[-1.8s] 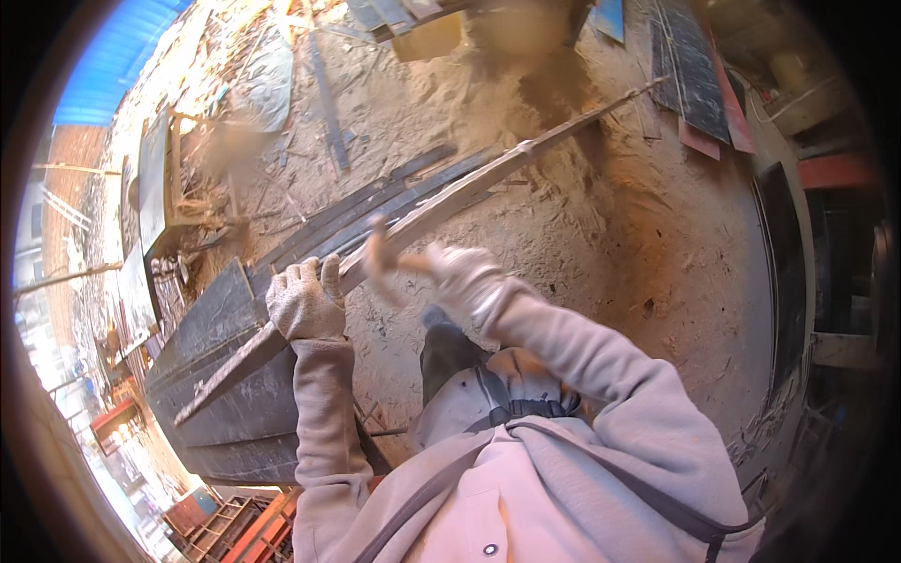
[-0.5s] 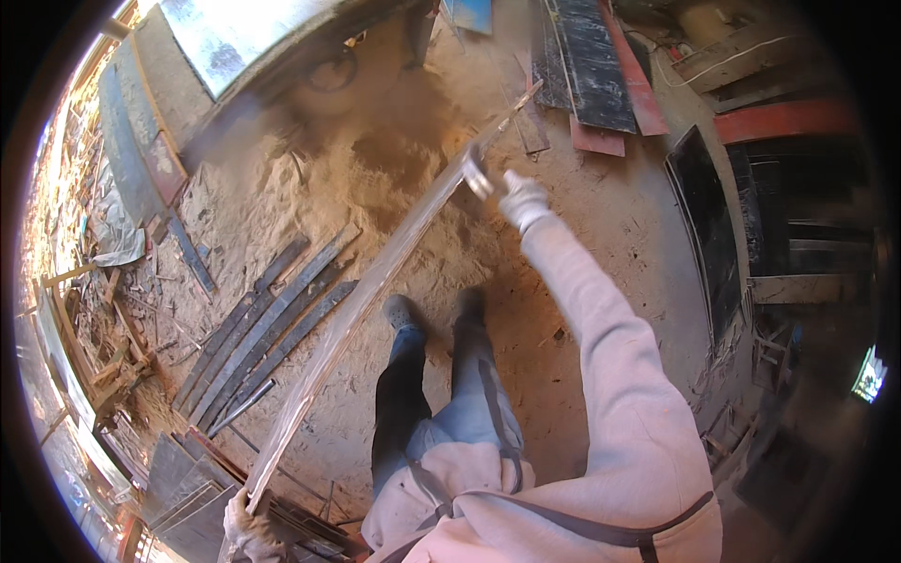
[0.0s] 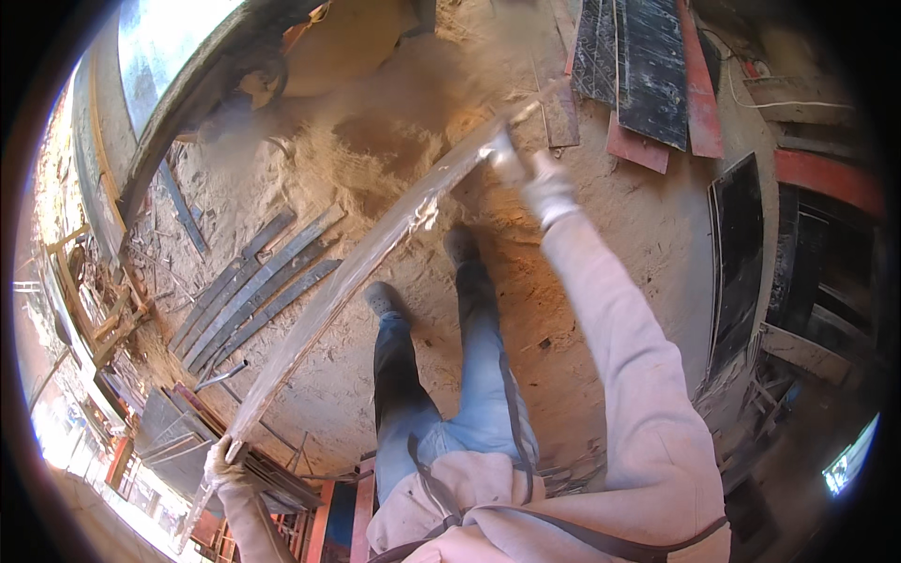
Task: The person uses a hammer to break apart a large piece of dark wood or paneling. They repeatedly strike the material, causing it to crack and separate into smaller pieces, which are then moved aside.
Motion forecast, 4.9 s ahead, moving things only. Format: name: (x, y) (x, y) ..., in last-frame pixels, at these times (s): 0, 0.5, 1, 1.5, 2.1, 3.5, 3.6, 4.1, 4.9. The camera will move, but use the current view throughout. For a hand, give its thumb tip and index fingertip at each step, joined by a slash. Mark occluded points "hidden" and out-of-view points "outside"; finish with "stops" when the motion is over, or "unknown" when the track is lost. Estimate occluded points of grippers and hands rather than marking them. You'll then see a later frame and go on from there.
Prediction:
claw hammer with wooden handle: (515, 160) (530, 147) (565, 111) (532, 131) (560, 98) (469, 383) (464, 387) (473, 394) (473, 417)
large black plywood panel: (345, 284) (366, 260) (373, 255) (357, 262) (360, 256) (316, 405) (311, 420) (315, 423) (322, 393)
left hand: (240, 443)/(226, 436) (230, 445)/(222, 431) (218, 442)/(214, 437) (208, 443)/(208, 439) (225, 438)/(213, 429) (345, 467)/(328, 444) (362, 468)/(339, 443) (303, 473)/(282, 454) (214, 372)/(216, 379)
right hand: (528, 177)/(529, 170) (537, 152)/(543, 150) (571, 130)/(562, 124) (537, 132)/(535, 131) (556, 115)/(557, 114) (454, 362)/(449, 356) (449, 365)/(446, 359) (457, 380)/(461, 373) (463, 396)/(467, 395)

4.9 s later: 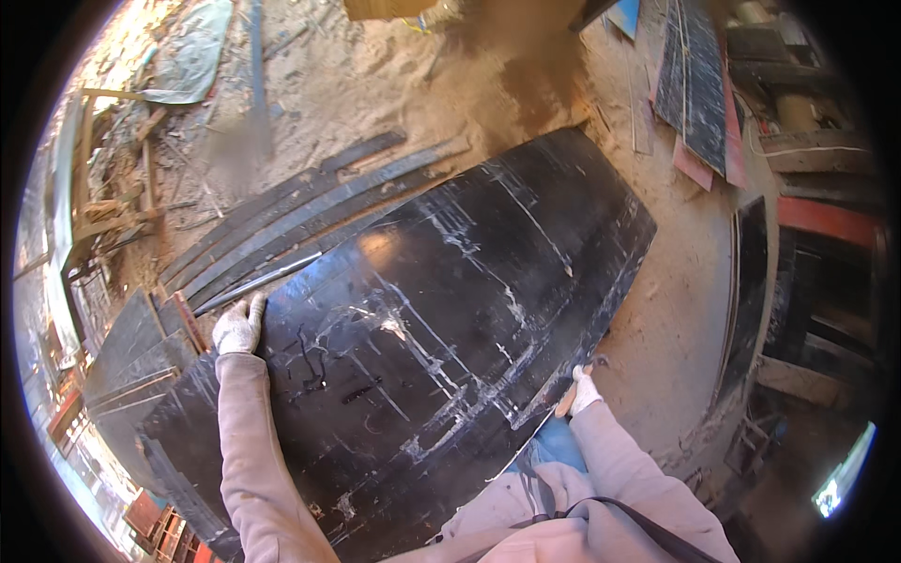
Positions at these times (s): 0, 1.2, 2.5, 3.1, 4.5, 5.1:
claw hammer with wooden handle: (577, 386) (653, 409) (727, 436) (770, 410) hidden (795, 343)
large black plywood panel: (422, 345) (739, 408) (751, 418) (796, 394) (793, 333) (798, 377)
left hand: (259, 295)/(248, 312) outside (781, 435)/(788, 427) (799, 395)/(802, 379) (762, 409)/(765, 384) (806, 443)/(813, 438)
right hand: (573, 361)/(566, 366) (675, 396)/(670, 381) (741, 416)/(737, 405) (786, 407)/(786, 395) (814, 324)/(812, 316) (806, 336)/(800, 335)

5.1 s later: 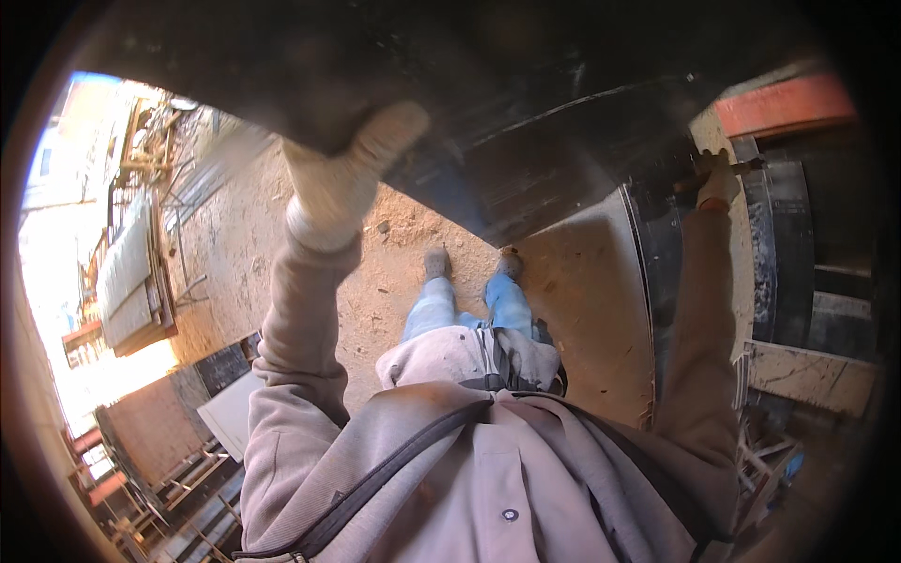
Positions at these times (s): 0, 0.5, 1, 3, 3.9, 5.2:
claw hammer with wooden handle: (700, 175) (604, 352) (591, 396) (681, 353) (619, 306) (672, 324)
large black plywood panel: (507, 91) (627, 141) hidden hidden (776, 313) (806, 348)
left hand: (417, 114)/(382, 67) (626, 235)/(637, 163) unknown
right hand: (718, 150)/(705, 155) (594, 340)/(591, 350) (586, 387)/(583, 385) (699, 381)/(710, 368) (622, 317)/(627, 300) (650, 345)/(676, 319)

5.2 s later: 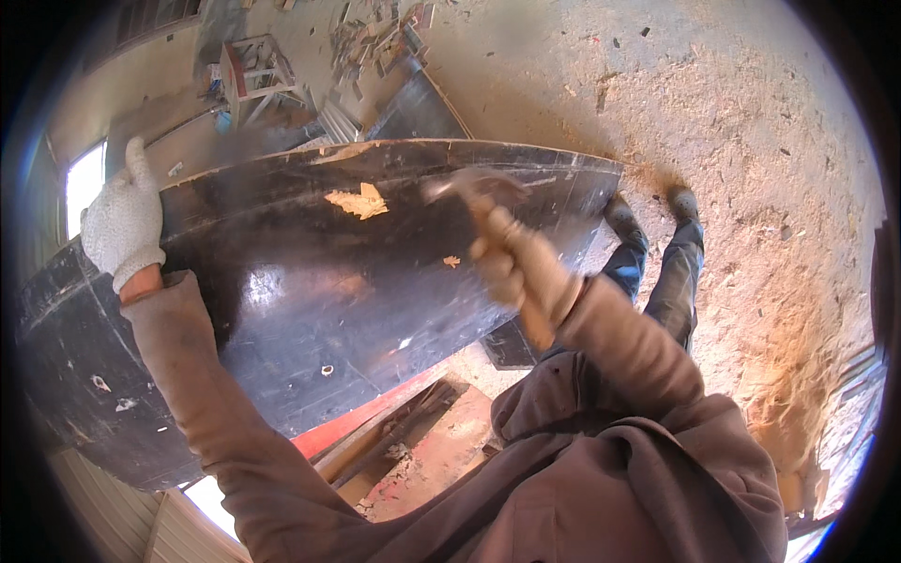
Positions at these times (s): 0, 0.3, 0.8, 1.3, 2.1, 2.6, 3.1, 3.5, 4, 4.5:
claw hammer with wooden handle: (493, 232) (565, 209) (591, 144) (540, 216) (543, 203) (498, 213) (468, 203) (619, 205) (585, 233) (572, 285)
large black plywood panel: (303, 289) (302, 282) (307, 290) (306, 293) (307, 298) (311, 301) (320, 300) (360, 325) (441, 370) (513, 444)
left hand: (138, 143)/(127, 184) (135, 142)/(126, 182) (136, 144)/(126, 181) (144, 144)/(129, 183) (149, 160)/(141, 197) (156, 165)/(149, 202) (158, 177)/(150, 212) unknown
right hand: (511, 192)/(490, 240) (565, 179)/(541, 209) (578, 163)/(572, 177) (511, 222)/(515, 197) (512, 207)/(505, 171) (485, 224)/(481, 234) (457, 223)/(473, 226) (597, 199)/(602, 216) (563, 207)/(578, 226) (548, 288)/(559, 294)

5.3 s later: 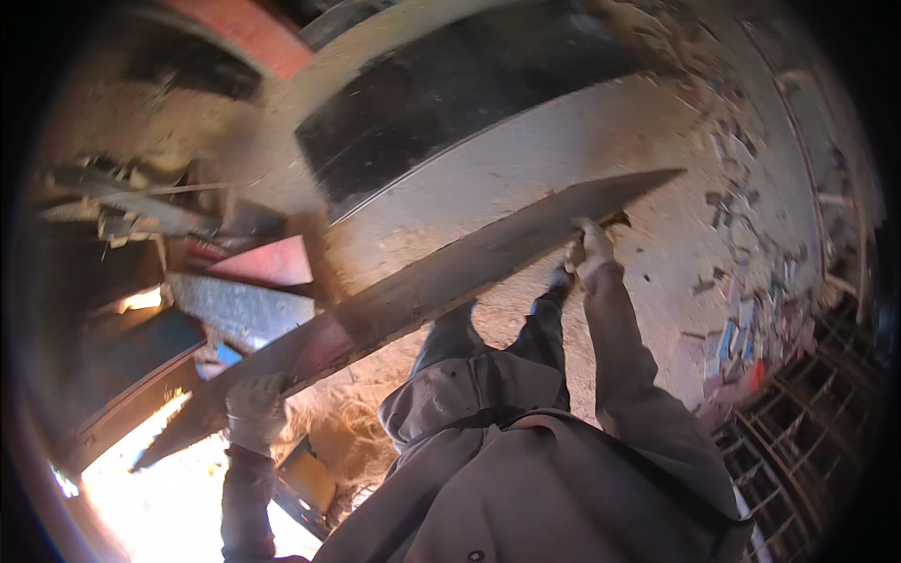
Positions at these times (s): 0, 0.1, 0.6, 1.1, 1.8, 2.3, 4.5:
claw hammer with wooden handle: (594, 236) (618, 229) (633, 226) (614, 236) (723, 165) (697, 178) (714, 195)
large black plywood panel: (415, 293) (465, 279) (577, 246) (570, 241) (647, 171) (646, 175) (652, 181)
left hand: (279, 389)/(283, 381) (326, 371)/(328, 365) (416, 346)/(415, 336) (431, 334)/(426, 319) (632, 182)/(615, 168) (632, 191)/(619, 185) (641, 205)/(636, 193)
right hand: (573, 213)/(575, 224) (597, 209)/(595, 218) (613, 216)/(615, 221) (593, 229)/(598, 233) (714, 161)/(714, 167) (689, 172)/(690, 180) (714, 192)/(706, 196)

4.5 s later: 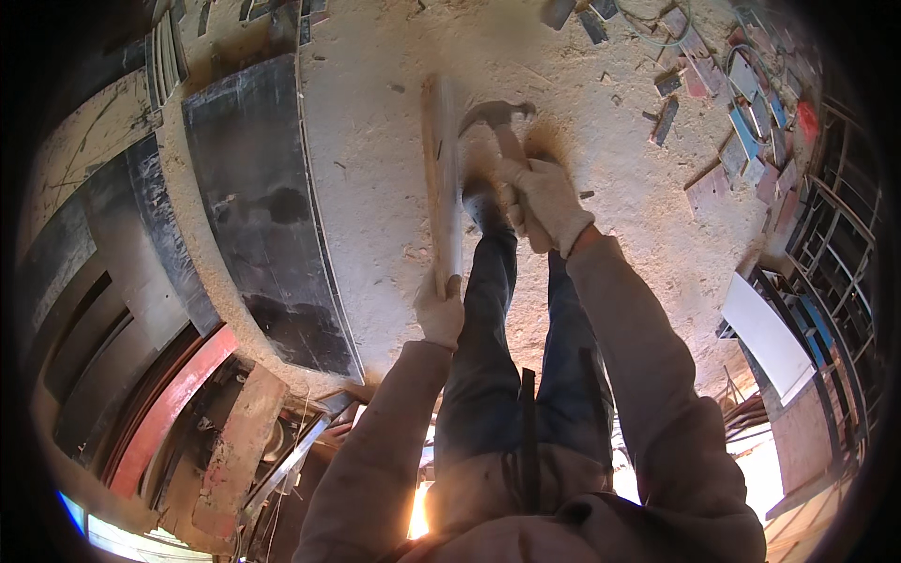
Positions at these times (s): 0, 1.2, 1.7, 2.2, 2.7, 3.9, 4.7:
claw hammer with wooden handle: (512, 152) (566, 173) (552, 162) (521, 184) (512, 198) (557, 161) (567, 156)
left hand: (455, 277)/(440, 260) (458, 278)/(441, 259) (458, 278)/(441, 261) (454, 275)/(438, 256) (448, 275)/(435, 258) (449, 154)/(451, 148) (444, 143)/(442, 146)
right hand: (504, 156)/(502, 180) (557, 192)/(557, 203) (541, 166)/(527, 197) (515, 199)/(491, 228) (511, 202)/(487, 231) (560, 186)/(553, 210) (560, 192)/(566, 208)

